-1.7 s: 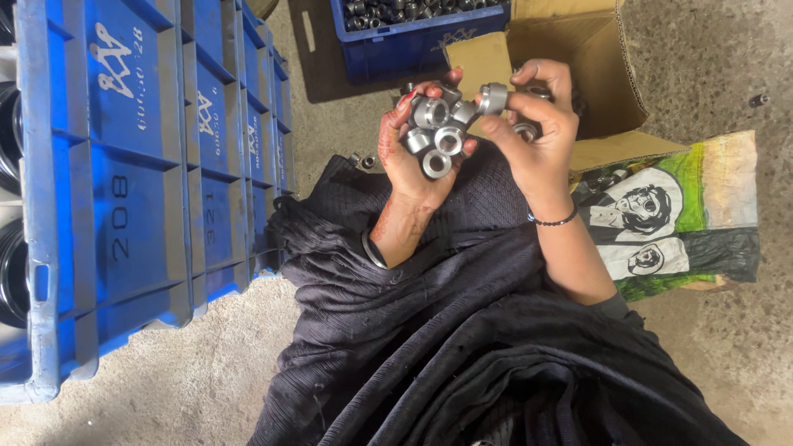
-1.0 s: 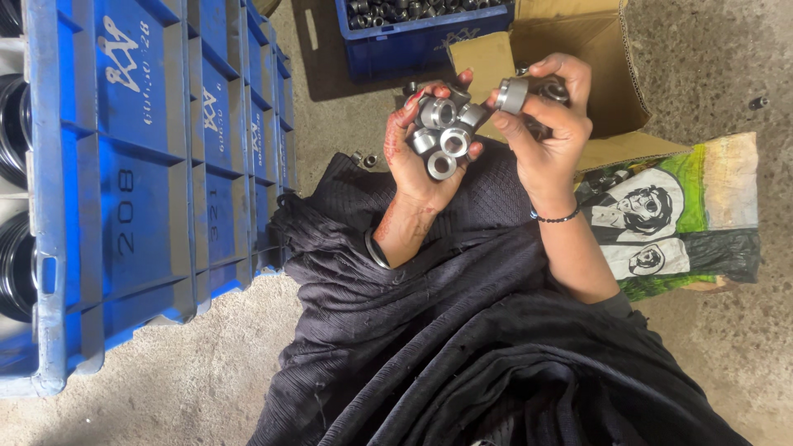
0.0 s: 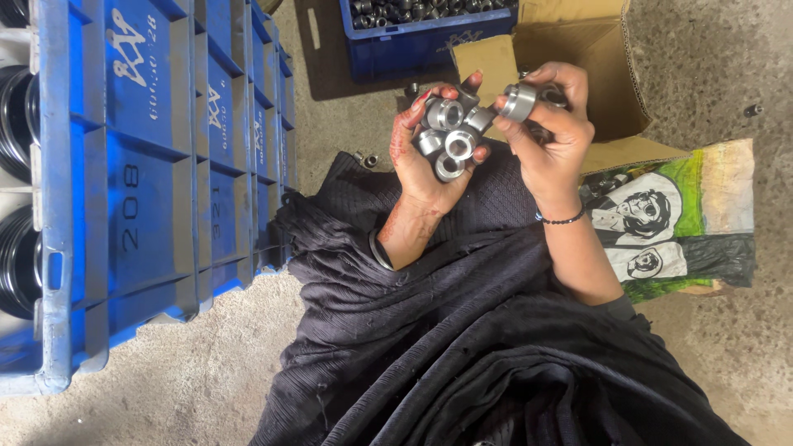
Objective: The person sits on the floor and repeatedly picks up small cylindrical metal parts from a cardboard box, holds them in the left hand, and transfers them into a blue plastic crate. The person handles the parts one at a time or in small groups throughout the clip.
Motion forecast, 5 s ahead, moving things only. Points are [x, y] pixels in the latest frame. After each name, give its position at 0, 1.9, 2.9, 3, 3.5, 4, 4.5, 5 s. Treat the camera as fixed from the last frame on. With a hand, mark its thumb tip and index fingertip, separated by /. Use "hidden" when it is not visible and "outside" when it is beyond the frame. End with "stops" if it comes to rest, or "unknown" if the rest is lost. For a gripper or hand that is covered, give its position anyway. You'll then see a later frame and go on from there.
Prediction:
bunch of small cylindrical metal parts: [452, 134] [437, 99] [434, 134] [437, 135] [444, 135] stops
small steel bushing: hidden hidden [435, 87] [441, 83] [455, 79] stops
left hand: [416, 102]/[447, 96] [396, 77]/[422, 67] [402, 94]/[428, 79] [409, 94]/[431, 78] [425, 92]/[445, 78] stops
right hand: [491, 121]/[500, 106] outside [438, 112]/[442, 99] [439, 110]/[442, 96] [442, 108]/[448, 86] stops

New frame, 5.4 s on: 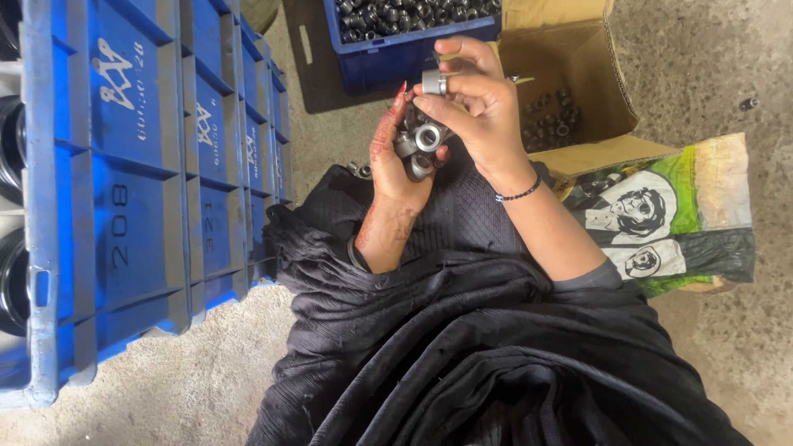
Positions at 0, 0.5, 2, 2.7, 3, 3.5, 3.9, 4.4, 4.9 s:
bunch of small cylindrical metal parts: [420, 139] [416, 137] [391, 128] [427, 137] [432, 147] [433, 146] [433, 147] [431, 136] [431, 136]
small steel bushing: [434, 83] [440, 82] [445, 138] hidden hidden hidden hidden [500, 116] [500, 119]
small steel bushing: hidden hidden [408, 140] [447, 89] [449, 88] [446, 89] [454, 87] [512, 74] [487, 87]
left hand: [389, 101]/[412, 89] [381, 100]/[408, 84] [351, 98]/[386, 100] [412, 98]/[429, 88] [415, 100]/[439, 90] [421, 104]/[439, 89] [427, 108]/[440, 89] [394, 96]/[443, 79] [402, 95]/[442, 76]
right hand: [420, 107]/[420, 88] [431, 103]/[433, 86] [406, 166]/[412, 145] [433, 112]/[435, 93] [432, 113]/[438, 95] [438, 117]/[441, 99] [438, 115]/[441, 97] [494, 69]/[502, 66] [500, 62]/[489, 69]

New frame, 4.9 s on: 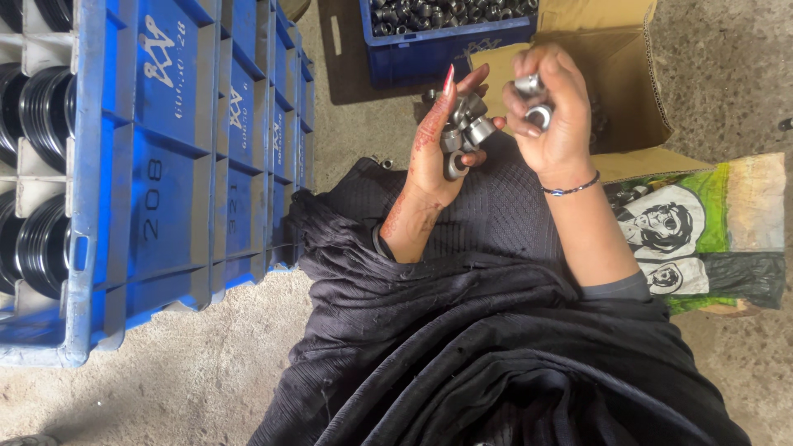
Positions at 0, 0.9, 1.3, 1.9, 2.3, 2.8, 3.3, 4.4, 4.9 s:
bunch of small cylindrical metal parts: [463, 131] [462, 148] [461, 146] [461, 145] [461, 147] [459, 146] [449, 126] [431, 117] [436, 114]
small steel bushing: [538, 118] [527, 118] [527, 120] [532, 120] [534, 120] [533, 119] [555, 122] [511, 12] hidden
small steel bushing: [528, 84] [541, 78] [536, 78] [536, 78] [540, 77] [533, 77] [543, 96] hidden hidden
small steel bushing: hidden [486, 95] [485, 93] [486, 91] [493, 89] [490, 94] [537, 74] hidden hidden
small steel bushing: hidden hidden hidden hidden hidden hidden [469, 115] [445, 107] [451, 104]
left hand: [438, 87]/[479, 71] [458, 89]/[481, 96] [457, 96]/[478, 92] [462, 98]/[478, 90] [465, 98]/[482, 90] [464, 99]/[478, 85] [412, 83]/[462, 71] [393, 85]/[419, 85] [403, 80]/[427, 84]
right hand: [544, 59]/[531, 66] [465, 118]/[494, 99] [468, 116]/[487, 100] [478, 113]/[494, 100] [478, 114]/[497, 100] [483, 117]/[499, 108] [563, 70]/[566, 62] outside outside

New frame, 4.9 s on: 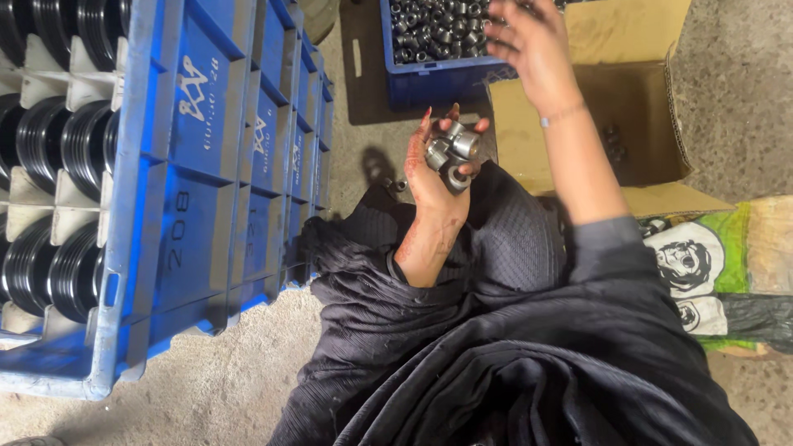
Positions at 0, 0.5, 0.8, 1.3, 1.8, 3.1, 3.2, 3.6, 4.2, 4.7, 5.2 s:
bunch of small cylindrical metal parts: [451, 152] [465, 163] [473, 173] [480, 191] [481, 196] [483, 189] [484, 180] [473, 172] [477, 187] [480, 193] [481, 195]
small steel bushing: [466, 144] [496, 163] [522, 155] [520, 150] [522, 152] [528, 156] [545, 150] [530, 157] [565, 149] stops
small steel bushing: hidden hidden hidden hidden hidden hidden [502, 159] [493, 150] [515, 144] [520, 147] [528, 151]
left hand: [420, 118]/[443, 124] [439, 122]/[462, 108] [465, 131]/[485, 120] [497, 149]/[509, 143] [497, 151]/[512, 144] [491, 144]/[512, 136] [479, 134]/[510, 133] [457, 130]/[491, 132] [488, 142]/[508, 130] [497, 148]/[513, 134] [501, 149]/[516, 140]
right hand: [509, 17]/[506, 3] [497, 178]/[505, 151] [498, 167]/[533, 161] [504, 167]/[518, 153] [506, 170]/[519, 154] [513, 175]/[527, 160] [526, 163]/[544, 157] [531, 147]/[525, 140] [504, 166]/[517, 154] stops

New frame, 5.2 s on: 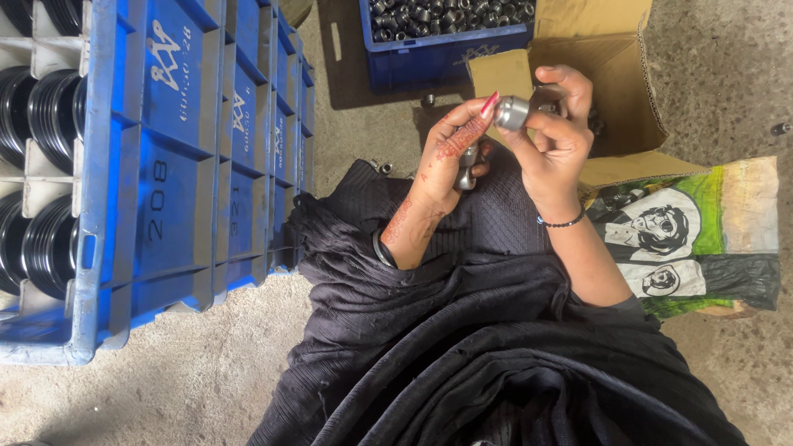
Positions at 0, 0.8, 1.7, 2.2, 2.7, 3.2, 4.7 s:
small steel bushing: [548, 109] hidden hidden hidden hidden [519, 146] [543, 136]
small steel bushing: [512, 113] [506, 115] [510, 112] [513, 106] [528, 140] hidden [558, 106]
small steel bushing: hidden hidden hidden hidden hidden [482, 131] [518, 114]
left hand: [484, 112]/[500, 104] [487, 113]/[503, 95] [486, 118]/[501, 94] [445, 94]/[488, 79] [448, 93]/[491, 72] [470, 103]/[495, 77] [493, 117]/[505, 103]
right hand: [492, 128]/[503, 120] [492, 134]/[504, 117] [490, 133]/[499, 116] [520, 106]/[523, 110] [517, 109]/[503, 105] [479, 141]/[487, 130] [494, 135]/[509, 117]

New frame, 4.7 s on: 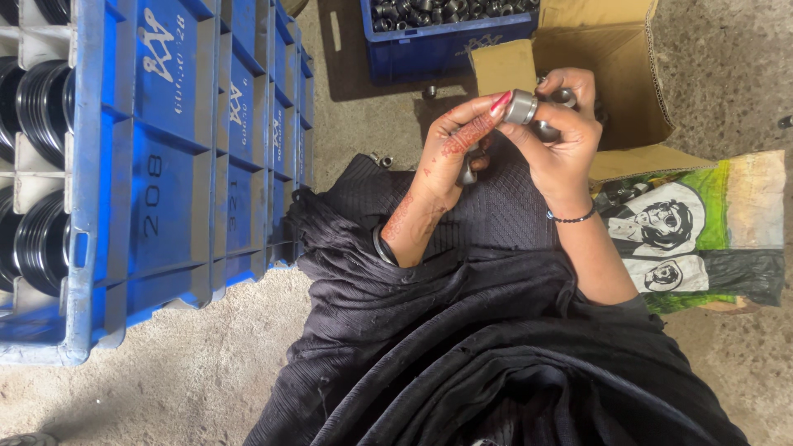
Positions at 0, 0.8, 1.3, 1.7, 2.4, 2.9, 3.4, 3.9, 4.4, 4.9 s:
bunch of small cylindrical metal parts: [470, 164] [470, 165] [473, 160] [451, 142] [466, 151] [470, 156] [468, 156] [468, 157] [466, 145] [462, 134]
small steel bushing: [546, 130] [548, 131] [545, 125] [543, 120] [558, 124] [559, 127] [557, 127] [561, 123] [509, 29] hidden
small steel bushing: [563, 99] [559, 100] [546, 99] [537, 99] [552, 105] [555, 105] [558, 105] [561, 104] hidden hidden
small steel bushing: [520, 108] [517, 107] [533, 119] [562, 86] [574, 91] [565, 96] [556, 84] [560, 82] [495, 1] hidden
small steel bushing: hidden hidden hidden [445, 121] [467, 113] [494, 104] [482, 104] [485, 103] [476, 90] [476, 73]
left hand: [495, 110]/[508, 96] [493, 110]/[505, 97] [487, 99]/[510, 98] [431, 105]/[451, 111] [447, 94]/[478, 84] [477, 95]/[497, 96] [458, 84]/[495, 99] [458, 81]/[498, 98] [454, 77]/[487, 85] [464, 76]/[468, 58]
right hand: [496, 129]/[512, 111] [498, 133]/[511, 112] [555, 97]/[537, 111] [594, 69]/[570, 101] [609, 74]/[577, 96] [606, 75]/[563, 90] [557, 93]/[559, 84] [584, 67]/[566, 85] outside unknown

